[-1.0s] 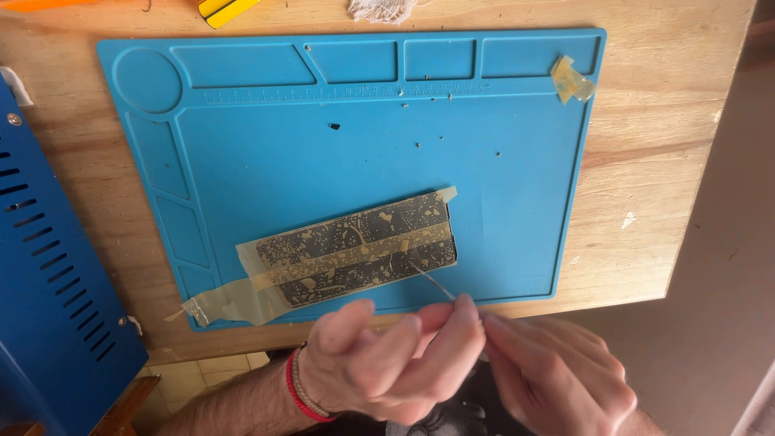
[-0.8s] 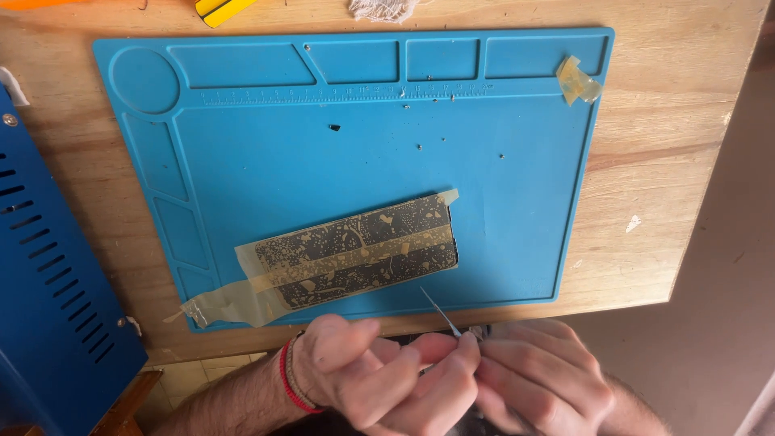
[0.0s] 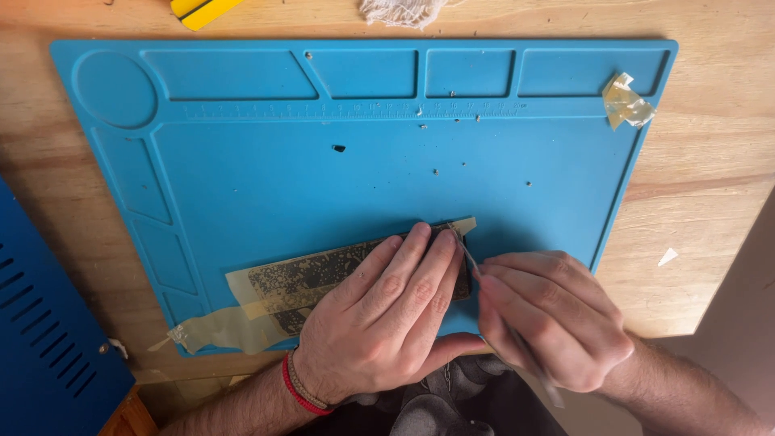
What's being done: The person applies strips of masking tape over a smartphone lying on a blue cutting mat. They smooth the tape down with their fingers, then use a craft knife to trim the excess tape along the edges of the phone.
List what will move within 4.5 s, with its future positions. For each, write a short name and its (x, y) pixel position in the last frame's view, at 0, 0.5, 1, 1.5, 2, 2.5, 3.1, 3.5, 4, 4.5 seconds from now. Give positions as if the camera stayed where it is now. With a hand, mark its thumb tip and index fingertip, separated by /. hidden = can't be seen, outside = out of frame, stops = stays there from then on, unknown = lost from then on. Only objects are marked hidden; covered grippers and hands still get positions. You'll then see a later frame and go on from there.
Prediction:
metal craft knife: (506, 325) (506, 310) (505, 308) (512, 317) (590, 351) (542, 221) (657, 184) (701, 141) outside (742, 279)
tape-covered smartphone: (357, 285) (357, 285) (357, 285) (357, 285) (357, 285) (357, 285) (357, 285) (357, 285) (354, 283) (348, 336)
small masking tape scrap: (465, 225) (465, 225) (465, 225) (465, 225) (465, 225) (465, 225) (557, 190) (620, 148) (615, 154) (615, 154)
left hand: (499, 349)/(459, 249) (496, 341)/(458, 253) (496, 341)/(461, 248) (497, 343)/(460, 247) (482, 340)/(454, 250) (491, 303)/(406, 226) (472, 309)/(429, 238) (473, 312)/(425, 240) (450, 330)/(420, 221) (320, 411)/(257, 425)
right hand: (483, 295)/(488, 289) (488, 297)/(488, 285) (490, 298)/(489, 285) (501, 305)/(497, 292) (570, 348)/(578, 321) (473, 255)/(477, 207) (559, 194)/(568, 201) (624, 149)/(649, 163) (650, 158)/(711, 187) (676, 272)/(667, 281)

